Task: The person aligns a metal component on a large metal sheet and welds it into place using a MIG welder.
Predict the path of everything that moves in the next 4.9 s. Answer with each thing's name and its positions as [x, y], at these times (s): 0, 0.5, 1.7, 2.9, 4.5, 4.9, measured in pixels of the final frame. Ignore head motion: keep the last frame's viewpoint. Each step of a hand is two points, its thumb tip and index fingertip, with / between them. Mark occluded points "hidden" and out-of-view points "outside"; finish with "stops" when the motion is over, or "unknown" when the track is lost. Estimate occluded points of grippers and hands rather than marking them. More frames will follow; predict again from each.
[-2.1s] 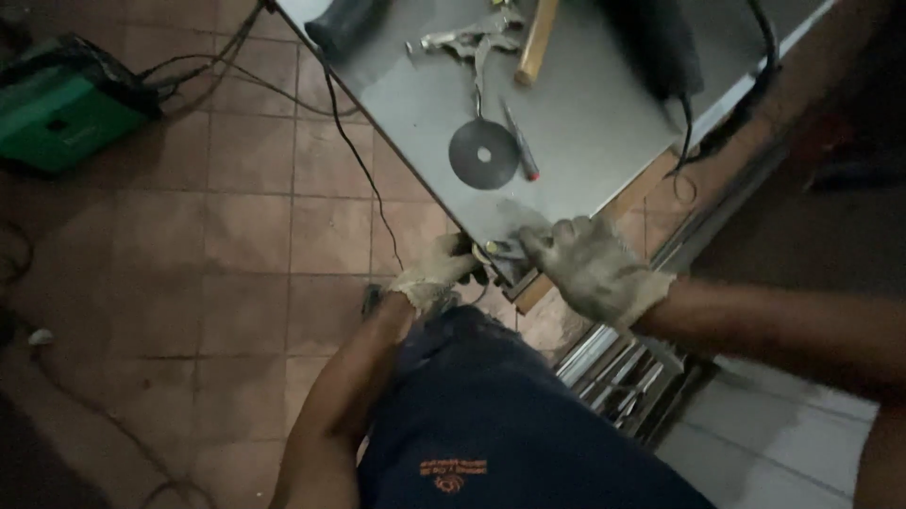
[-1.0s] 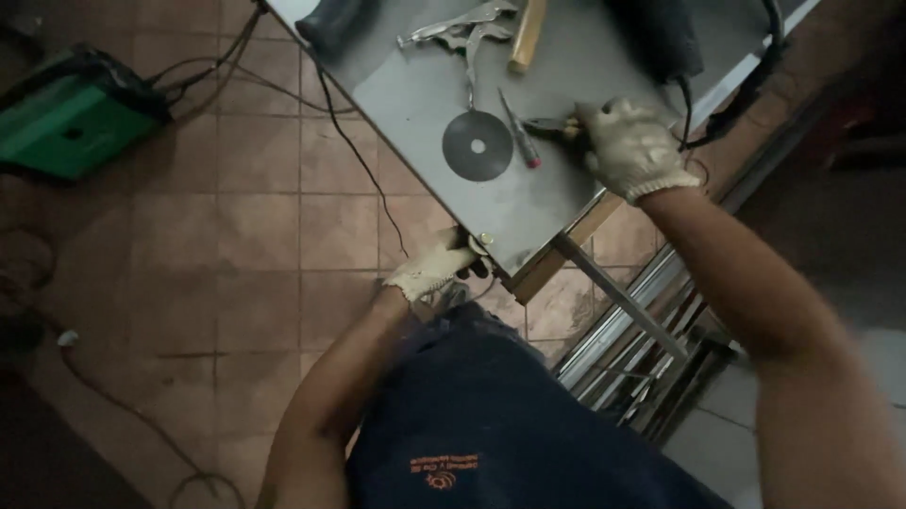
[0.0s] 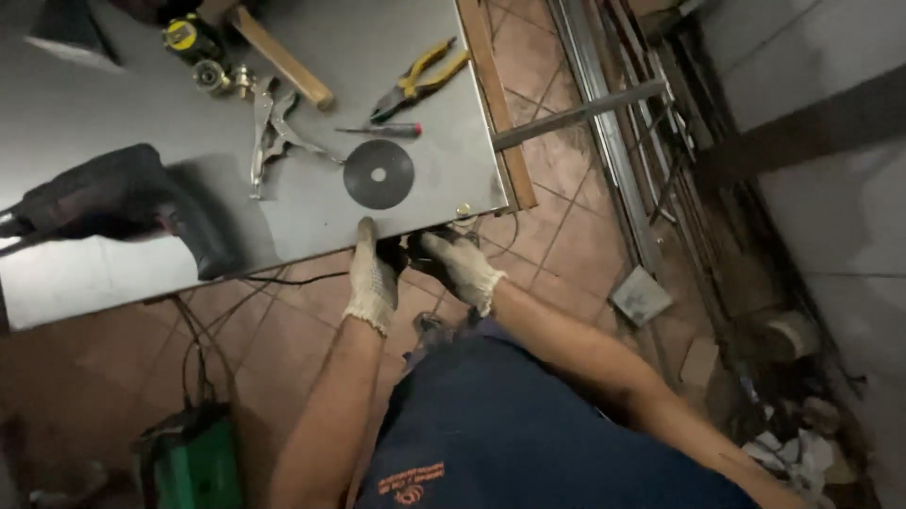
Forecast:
left hand: [363, 225]/[384, 243] [351, 234]/[388, 243] [346, 199]/[386, 221] [363, 202]/[402, 213] [378, 274]/[393, 285] [423, 295]/[419, 286]
right hand: [409, 237]/[413, 235] [384, 232]/[404, 246] [465, 148]/[483, 171] [453, 242]/[454, 239] [435, 272]/[432, 273] [450, 224]/[449, 220]

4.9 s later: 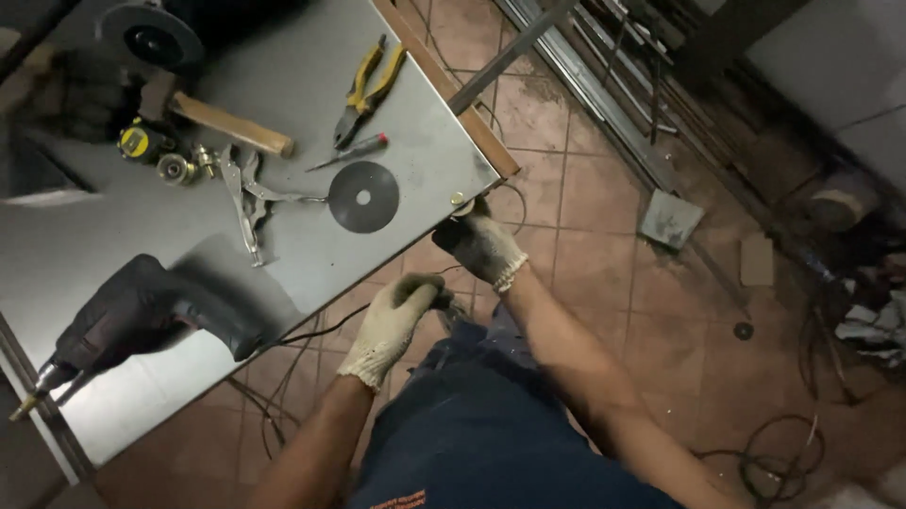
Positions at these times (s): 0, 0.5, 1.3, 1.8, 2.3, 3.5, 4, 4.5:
MIG welding torch: hidden hidden hidden hidden outside outside [54, 152] outside
brass roller wheel with bolt: [460, 205] [457, 208] [459, 206] [421, 157] stops
left hand: [449, 284]/[442, 277] [453, 211]/[450, 193] [454, 250]/[444, 211] [432, 277]/[419, 249] [534, 362]/[495, 321] [390, 176]/[390, 149] [242, 326]/[228, 290] outside
right hand: [450, 204]/[447, 201] [442, 198]/[437, 197] [436, 225]/[433, 226] [487, 288]/[481, 285] [595, 370]/[538, 316] outside unknown

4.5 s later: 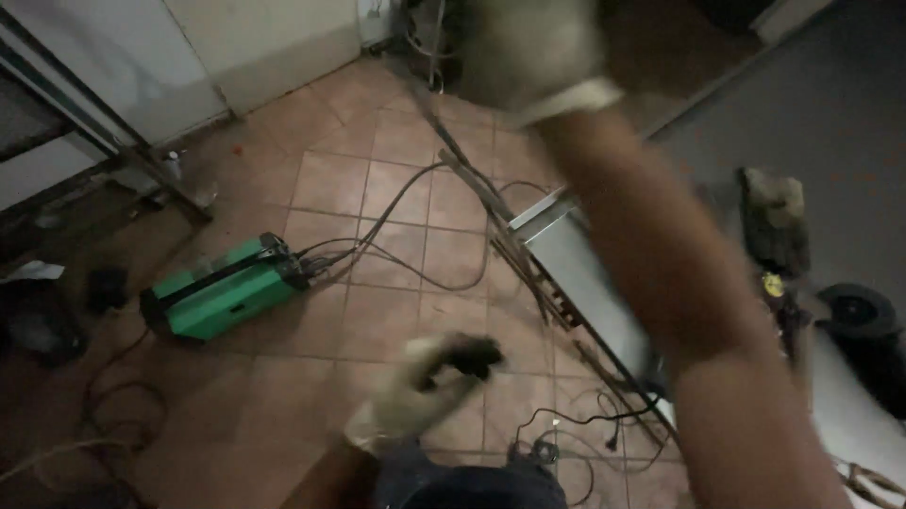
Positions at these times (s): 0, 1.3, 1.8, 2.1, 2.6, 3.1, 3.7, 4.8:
MIG welding torch: [474, 35] [494, 434] outside outside outside outside outside outside
left hand: [474, 374]/[492, 349] [405, 439]/[422, 431] outside outside outside outside outside unknown
right hand: [400, 35]/[383, 20] [471, 508]/outside outside outside outside outside outside outside

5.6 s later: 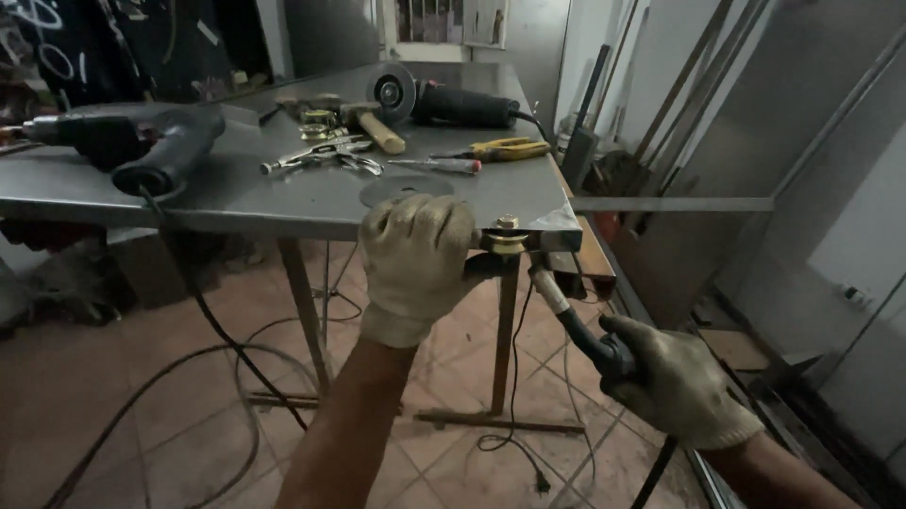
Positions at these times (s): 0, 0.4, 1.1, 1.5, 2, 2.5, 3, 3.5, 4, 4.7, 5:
MIG welding torch: [609, 353] [600, 351] [625, 203] [613, 201] [613, 214] [614, 395] [655, 353] [621, 396] [564, 403] [492, 412] [646, 388]
left hand: [510, 247]/[464, 215] [496, 234]/[459, 218] [474, 222]/[449, 208] [470, 222]/[450, 211] [448, 216]/[437, 225] [433, 221]/[445, 209] [445, 218]/[448, 206] [447, 219]/[449, 210] [437, 179]/[442, 179] [454, 234]/[417, 214] [456, 255]/[413, 216]
right hand: [607, 385]/[610, 313] [598, 378]/[604, 308] [586, 262]/[568, 210] [575, 268]/[558, 204] [577, 276]/[561, 198] [619, 426]/[617, 359] [642, 390]/[643, 333] [645, 399]/[617, 391] unknown

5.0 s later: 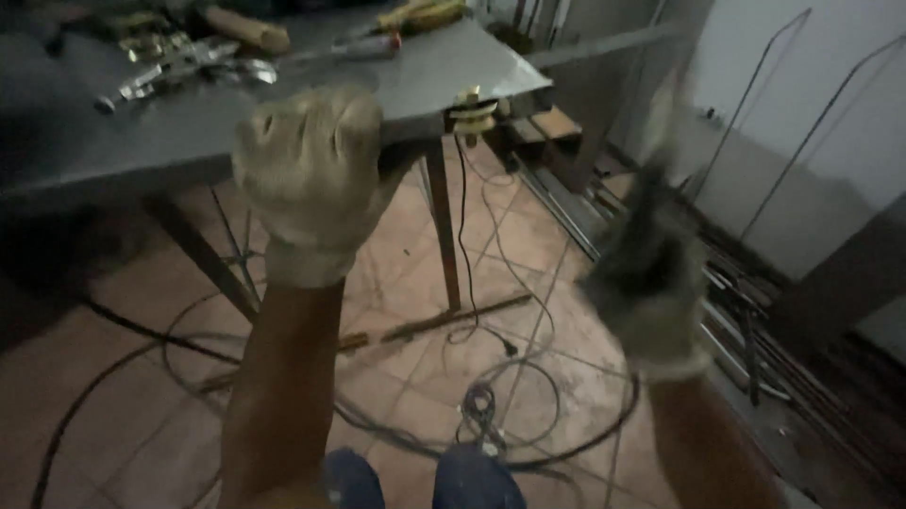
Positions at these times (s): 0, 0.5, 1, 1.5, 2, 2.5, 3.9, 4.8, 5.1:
MIG welding torch: [640, 229] [603, 94] [483, 287] [444, 271] [447, 263] [461, 268] [438, 247] [421, 260] [409, 261]
left hand: [440, 144]/[369, 111] [409, 115]/[367, 110] [407, 121]/[362, 105] [405, 112]/[361, 108] [403, 118]/[354, 110] [402, 131]/[351, 119] [365, 125]/[351, 135] [369, 108]/[353, 129] [411, 103]/[364, 132]
right hand: [577, 281]/[637, 214] [568, 137]/[571, 57] [473, 309]/[497, 262] [420, 294]/[468, 249] [426, 290]/[471, 240] [444, 297]/[490, 248] [416, 274]/[471, 223] [388, 273]/[432, 240] [386, 273]/[406, 278]

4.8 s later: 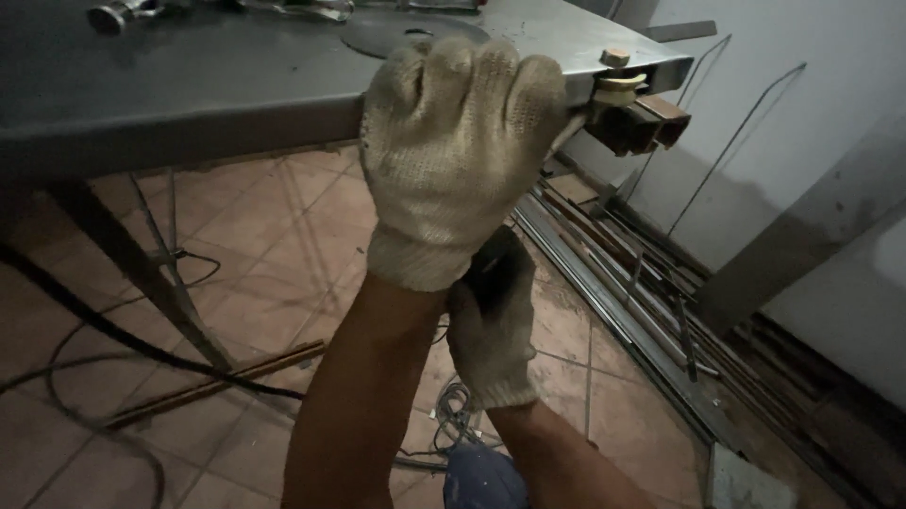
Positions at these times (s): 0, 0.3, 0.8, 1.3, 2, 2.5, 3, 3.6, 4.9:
MIG welding torch: [493, 262] [490, 263] [502, 249] [525, 265] [532, 258] [527, 270] [537, 287] [653, 250] [614, 242]
left hand: [553, 69]/[527, 95] [595, 68]/[526, 101] [568, 78]/[535, 102] [503, 136]/[495, 155] [504, 72]/[517, 109] [581, 70]/[516, 81] [581, 69]/[517, 67] [597, 109]/[521, 61] [609, 87]/[543, 77]
right hand: [458, 278]/[499, 239] [458, 277]/[490, 282] [482, 282]/[536, 225] [508, 304]/[554, 248] [516, 298]/[553, 241] [516, 320]/[533, 272] [527, 337]/[541, 272] [668, 284]/[618, 261] [633, 268]/[574, 253]

